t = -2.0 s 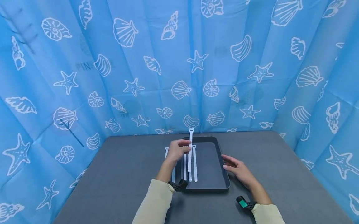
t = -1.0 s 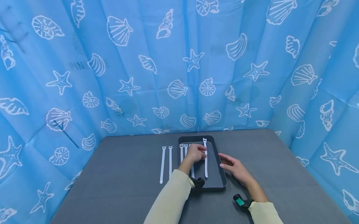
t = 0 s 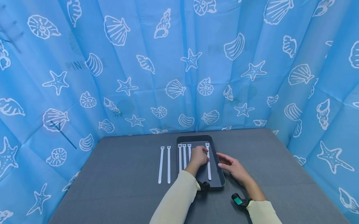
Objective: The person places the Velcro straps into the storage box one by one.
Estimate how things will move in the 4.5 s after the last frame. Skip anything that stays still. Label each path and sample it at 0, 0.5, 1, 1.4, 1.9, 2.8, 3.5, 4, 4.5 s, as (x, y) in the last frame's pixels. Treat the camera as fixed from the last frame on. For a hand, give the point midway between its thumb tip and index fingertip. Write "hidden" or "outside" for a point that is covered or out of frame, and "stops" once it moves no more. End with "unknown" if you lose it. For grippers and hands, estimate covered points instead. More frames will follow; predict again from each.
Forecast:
white Velcro strap: (161, 164) (161, 164) (161, 164) (161, 164) (161, 164) (160, 165) (158, 164) (156, 165) (155, 168)
left hand: (212, 155) (215, 156) (209, 150) (202, 145) (189, 148) (170, 156) (164, 157) (161, 159) (162, 161)

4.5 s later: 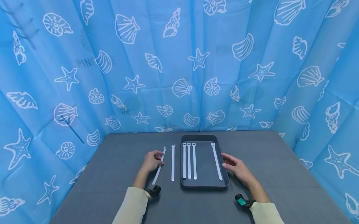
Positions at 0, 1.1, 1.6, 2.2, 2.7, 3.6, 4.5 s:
white Velcro strap: (160, 165) (171, 153) (185, 150) (200, 154) (204, 160) (206, 163) (208, 163)
left hand: (167, 159) (177, 147) (191, 142) (205, 145) (209, 150) (210, 158) (211, 157)

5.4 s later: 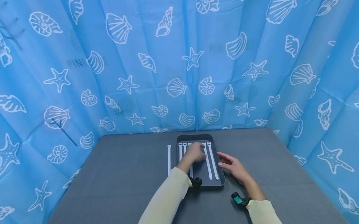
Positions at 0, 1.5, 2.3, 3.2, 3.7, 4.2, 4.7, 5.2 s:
white Velcro strap: (169, 163) (168, 163) (165, 164) (166, 170) (166, 166) (176, 154) (193, 152) (201, 159)
left hand: (209, 151) (175, 152) (171, 156) (174, 156) (175, 152) (182, 140) (198, 141) (205, 149)

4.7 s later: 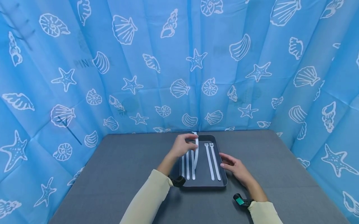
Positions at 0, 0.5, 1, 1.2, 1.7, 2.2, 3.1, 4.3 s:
white Velcro strap: (197, 151) (204, 159) (202, 163) stops
left hand: (201, 141) (208, 149) (208, 154) (208, 156) (206, 159) stops

